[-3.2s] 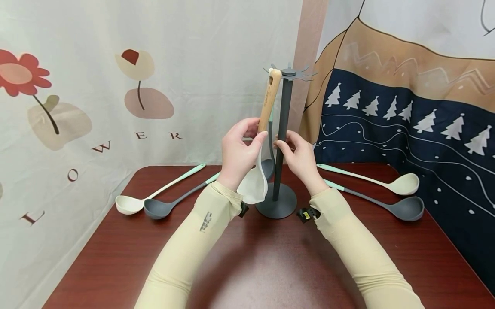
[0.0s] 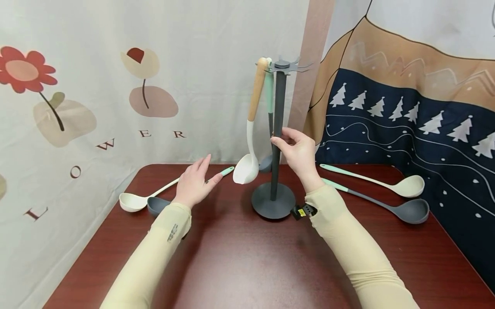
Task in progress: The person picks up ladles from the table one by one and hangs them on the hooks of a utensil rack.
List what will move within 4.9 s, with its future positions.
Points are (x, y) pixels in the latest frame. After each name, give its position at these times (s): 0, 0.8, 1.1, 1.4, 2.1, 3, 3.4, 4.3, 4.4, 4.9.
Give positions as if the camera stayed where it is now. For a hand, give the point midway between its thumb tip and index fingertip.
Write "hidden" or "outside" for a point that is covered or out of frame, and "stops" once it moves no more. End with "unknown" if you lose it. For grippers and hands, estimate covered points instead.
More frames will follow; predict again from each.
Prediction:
gray ladle with mint handle: (159, 205) (159, 205) (159, 205) (159, 205) (159, 205) (159, 205) (200, 186) stops
left hand: (208, 165) (211, 168) (210, 168) (209, 169) (206, 177) (195, 184) (192, 187) (188, 190) stops

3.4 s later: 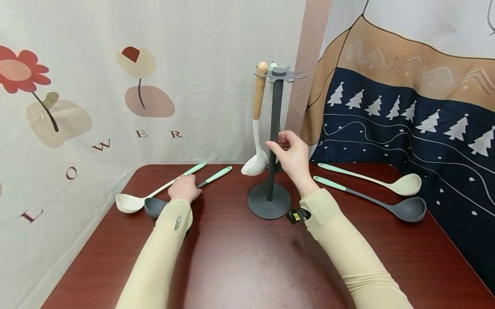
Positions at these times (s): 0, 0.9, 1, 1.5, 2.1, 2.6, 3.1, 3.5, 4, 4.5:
gray ladle with mint handle: (197, 186) (196, 188) (196, 188) (197, 187) (204, 181) (211, 174) (214, 163) (213, 157) (218, 149) (223, 140)
left hand: (190, 187) (186, 190) (186, 190) (186, 191) (196, 185) (203, 177) (206, 168) (207, 164) (212, 157) (219, 149)

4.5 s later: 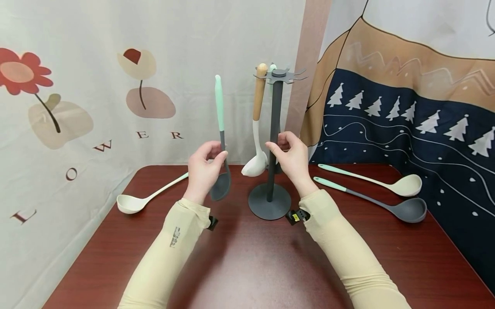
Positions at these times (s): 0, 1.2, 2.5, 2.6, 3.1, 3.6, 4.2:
gray ladle with mint handle: (223, 141) (245, 137) (253, 140) stops
left hand: (219, 150) (240, 147) (247, 149) (247, 149) (238, 149) (226, 157) (216, 162)

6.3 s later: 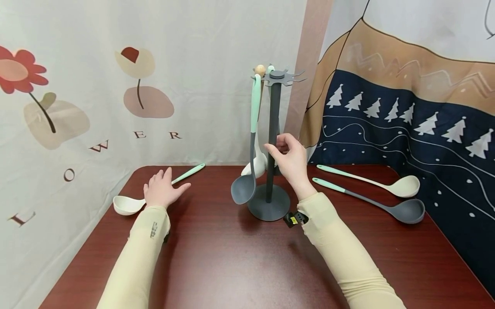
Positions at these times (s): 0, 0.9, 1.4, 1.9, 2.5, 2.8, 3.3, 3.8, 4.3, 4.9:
cream ladle with mint handle: (172, 182) (172, 182) (172, 182) (172, 182) (163, 186) (164, 187) (164, 189) (166, 190) (173, 190) (185, 187)
left hand: (172, 176) (165, 181) (164, 185) (163, 189) (156, 192) (156, 193) (155, 193) (158, 194) (166, 191) (178, 186)

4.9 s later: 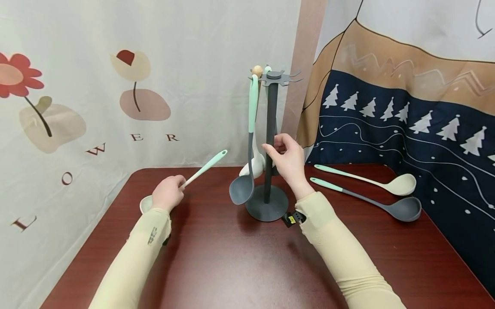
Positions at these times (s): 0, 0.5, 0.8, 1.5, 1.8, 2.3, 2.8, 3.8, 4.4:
cream ladle with mint handle: (183, 185) (190, 183) (194, 182) (196, 177) (198, 171) (198, 162) (200, 158) (213, 155) (229, 153)
left hand: (176, 188) (183, 187) (186, 186) (189, 181) (190, 177) (191, 171) (193, 168) (207, 168) (222, 168)

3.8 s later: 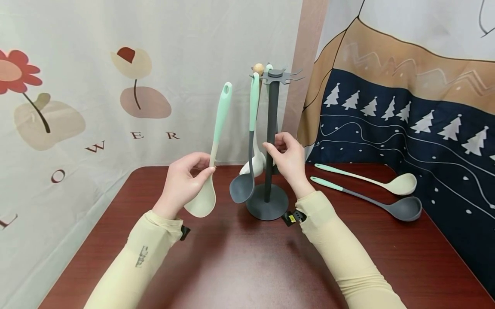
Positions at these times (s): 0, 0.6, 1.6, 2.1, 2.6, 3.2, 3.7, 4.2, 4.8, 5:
cream ladle with mint handle: (213, 154) (229, 152) (246, 155) (251, 156) (258, 156) stops
left hand: (207, 167) (222, 167) (240, 168) (245, 171) (251, 172) (252, 173) (251, 169) (241, 159) (234, 139) (234, 135)
right hand: (262, 143) (262, 142) (262, 142) (262, 142) (262, 142) (260, 143) (264, 145) (272, 151) (284, 160) (288, 164)

